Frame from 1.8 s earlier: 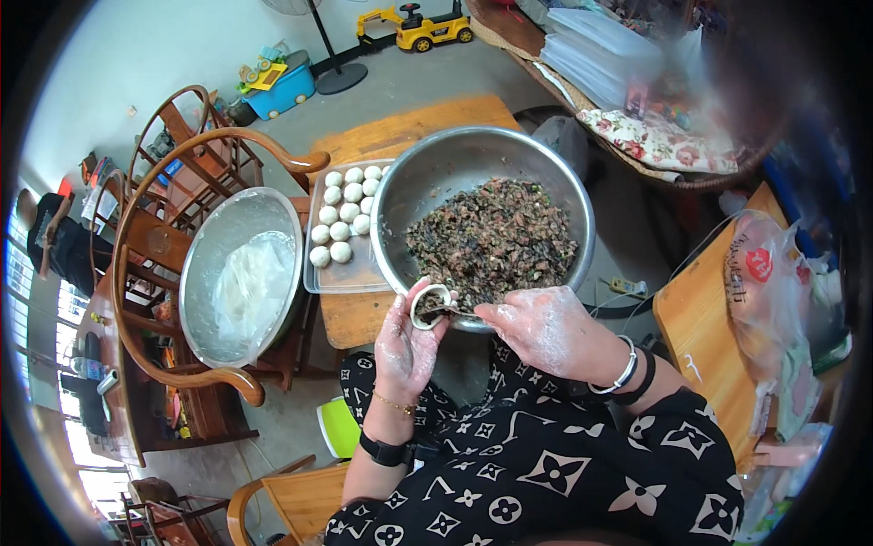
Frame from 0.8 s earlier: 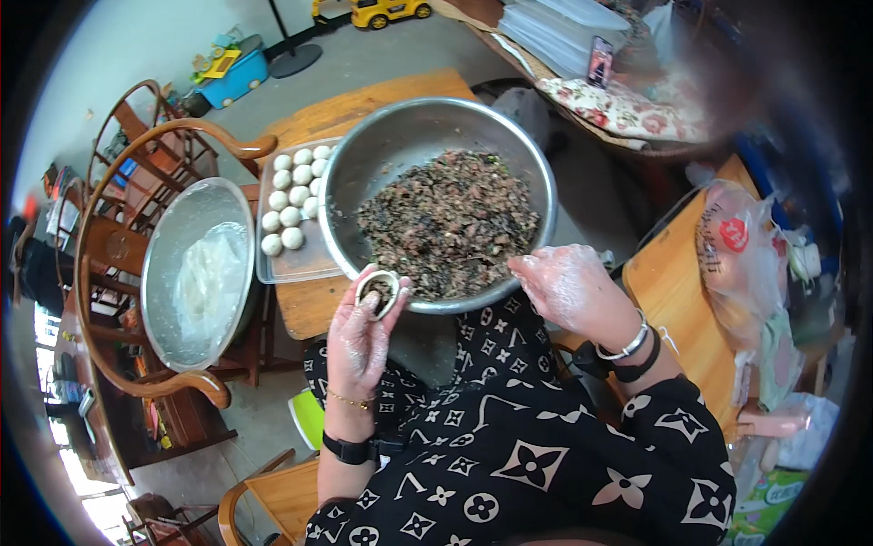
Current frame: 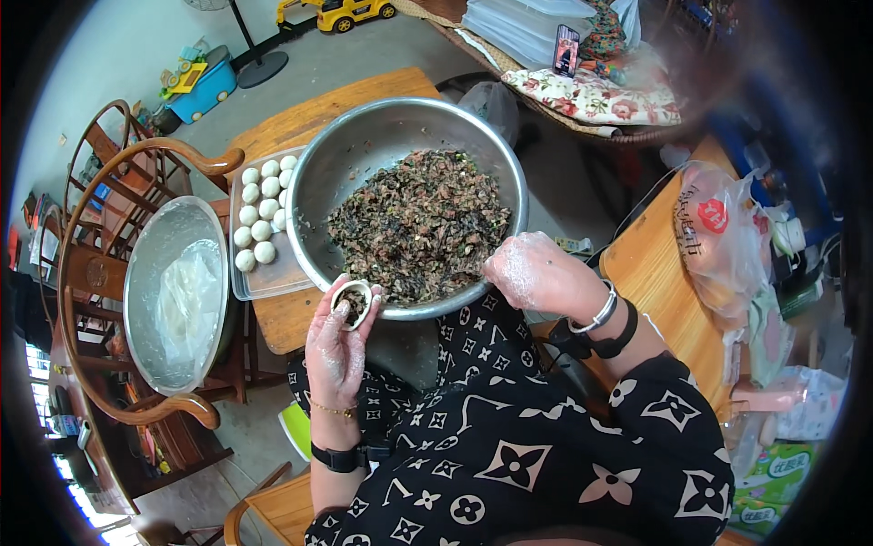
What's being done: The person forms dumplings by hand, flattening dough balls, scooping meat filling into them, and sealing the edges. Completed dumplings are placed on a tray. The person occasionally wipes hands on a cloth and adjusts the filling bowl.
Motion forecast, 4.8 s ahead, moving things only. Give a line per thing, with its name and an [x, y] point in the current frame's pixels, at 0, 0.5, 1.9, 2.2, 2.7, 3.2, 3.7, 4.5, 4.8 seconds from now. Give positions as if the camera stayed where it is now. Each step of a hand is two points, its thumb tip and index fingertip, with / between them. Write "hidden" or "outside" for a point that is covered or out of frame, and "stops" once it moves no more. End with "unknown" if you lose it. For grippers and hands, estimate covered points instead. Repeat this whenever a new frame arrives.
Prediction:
white dough dumpling with filling: [352, 303] [353, 304] [378, 297] [371, 288] [367, 289] [369, 294] [367, 298] stops
metal spoon: [477, 278] [469, 278] [427, 278] [420, 284] [410, 277] [407, 282] stops
left hand: [343, 304]/[347, 278] [346, 306]/[348, 279] [379, 296]/[376, 271] [377, 294]/[366, 261] [357, 308]/[358, 260] [340, 300]/[359, 264] [331, 296]/[361, 267] stops
right hand: [504, 282]/[507, 279] [493, 276]/[492, 277] [470, 297]/[454, 277] [468, 300]/[451, 282] [451, 289]/[438, 276] [445, 292]/[430, 279] [454, 299]/[425, 285] [461, 295]/[434, 283] [461, 292]/[436, 280]

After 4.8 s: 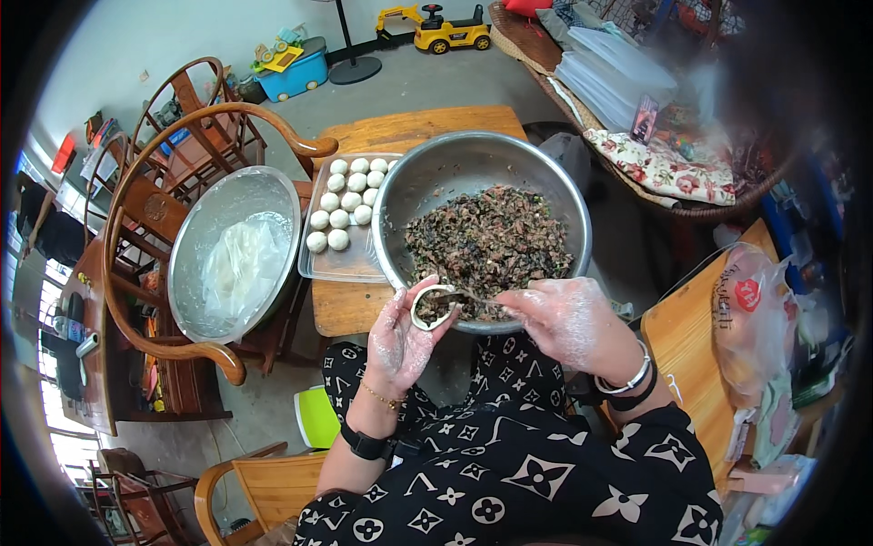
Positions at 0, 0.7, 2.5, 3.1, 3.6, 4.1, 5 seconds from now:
white dough dumpling with filling: [434, 307] [418, 311] [414, 315] [415, 308] [413, 306] stops
metal spoon: [479, 298] [507, 307] hidden hidden hidden hidden [514, 328]
left hand: [399, 291]/[433, 277] [409, 303]/[420, 282] [413, 311]/[415, 279] [409, 326]/[407, 272] [352, 297]/[406, 268] [384, 317]/[395, 273] [390, 315]/[400, 271]
right hand: [525, 313]/[507, 297] [500, 343]/[512, 308] [429, 330]/[419, 293] [429, 324]/[424, 282] [418, 343]/[404, 312] [414, 331]/[424, 276] [411, 333]/[400, 306]

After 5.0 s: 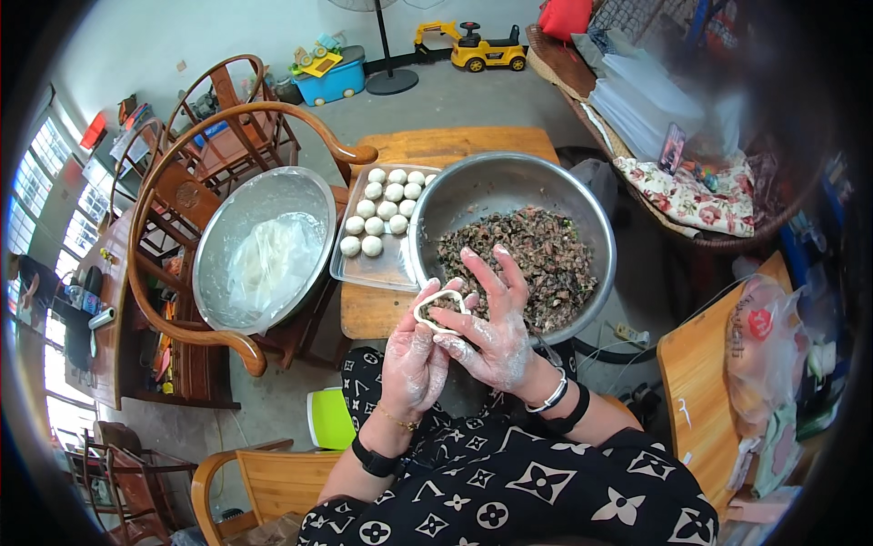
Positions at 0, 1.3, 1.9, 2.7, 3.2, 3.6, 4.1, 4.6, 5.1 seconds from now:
white dough dumpling with filling: [441, 313] [442, 307] [432, 307] [428, 309] [430, 311] [431, 311] [420, 317] [419, 318] [426, 312]
left hand: [425, 320]/[436, 280] [417, 317]/[433, 275] [406, 316]/[421, 275] [420, 324]/[414, 284] [404, 319]/[414, 276] [406, 321]/[417, 281] [397, 325]/[408, 286] [406, 328]/[405, 297] [399, 323]/[416, 282]
right hand: [443, 339]/[435, 313] [447, 328]/[438, 291] [445, 340]/[440, 290] [434, 333]/[434, 281] [438, 334]/[423, 309] [437, 337]/[431, 304] [438, 347]/[441, 288] [422, 348]/[428, 291] [433, 327]/[431, 282]

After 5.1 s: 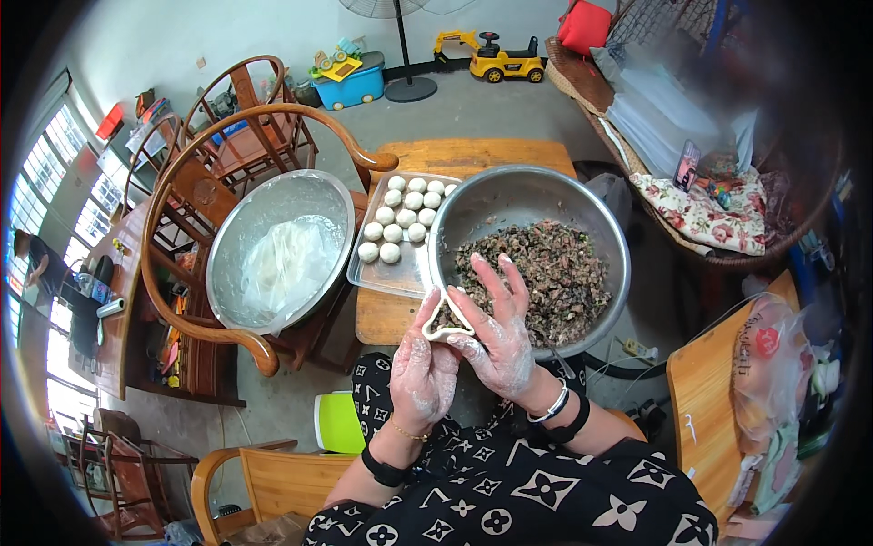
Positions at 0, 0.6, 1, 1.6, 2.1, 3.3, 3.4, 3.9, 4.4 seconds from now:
white dough dumpling with filling: [446, 321] [435, 323] [434, 324] [432, 333] [434, 328] [428, 336] stops
left hand: [419, 331]/[437, 291] [417, 328]/[426, 295] [423, 329]/[431, 303] [420, 334]/[422, 316] [381, 329]/[418, 297] [398, 332]/[424, 309] [393, 327]/[417, 302] [391, 328]/[415, 305] [406, 329]/[421, 312]
right hand: [453, 336]/[452, 291] [441, 346]/[432, 305] [445, 348]/[433, 325] [441, 355]/[439, 310] [449, 339]/[438, 309] [440, 355]/[430, 323] [444, 355]/[438, 318] [449, 344]/[441, 319] [446, 350]/[440, 329]

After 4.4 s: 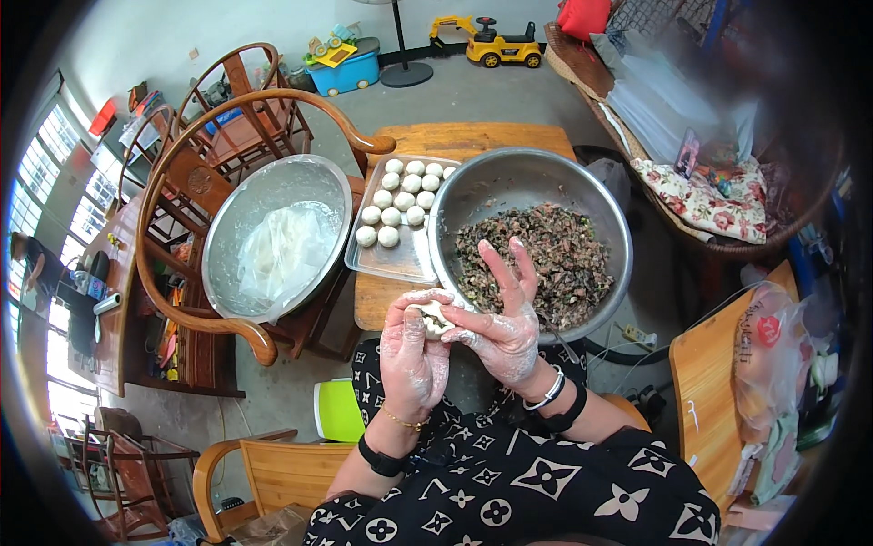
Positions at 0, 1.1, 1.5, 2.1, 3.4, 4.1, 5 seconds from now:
left hand: [408, 314]/[424, 297] [411, 318]/[435, 311] [391, 315]/[423, 282] [417, 315]/[435, 283] [368, 318]/[437, 281] [401, 317]/[424, 295] [407, 319]/[426, 308]

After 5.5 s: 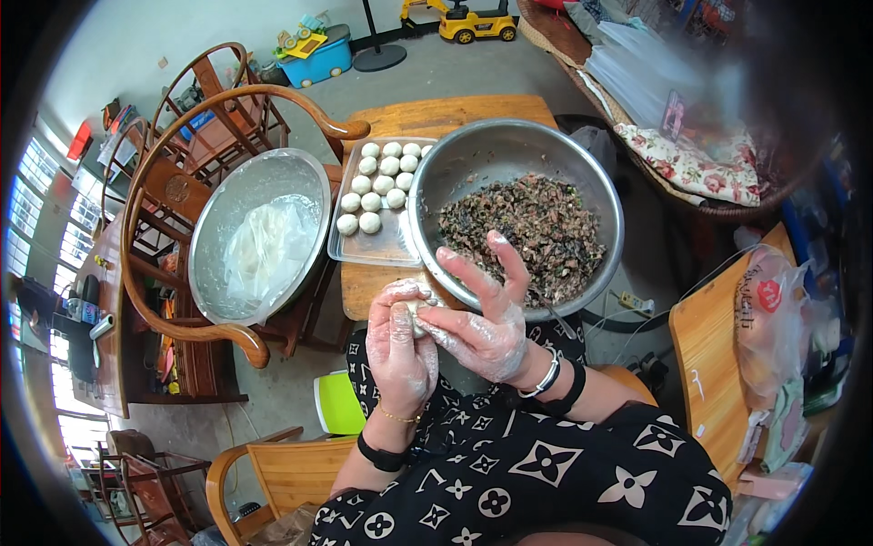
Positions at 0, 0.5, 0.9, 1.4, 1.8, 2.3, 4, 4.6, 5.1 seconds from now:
left hand: [396, 310]/[409, 289] [377, 314]/[411, 292] [356, 304]/[398, 275] [388, 305]/[412, 271] [396, 306]/[406, 282] [357, 303]/[404, 270] [399, 300]/[422, 287] [411, 304]/[427, 292] [390, 299]/[417, 276]
right hand: [434, 324]/[431, 314] [430, 328]/[427, 314] [428, 334]/[432, 305] [438, 318]/[442, 293] [436, 326]/[427, 301] [432, 327]/[425, 307] [444, 324]/[436, 314] [436, 314]/[439, 289] [433, 323]/[427, 289]

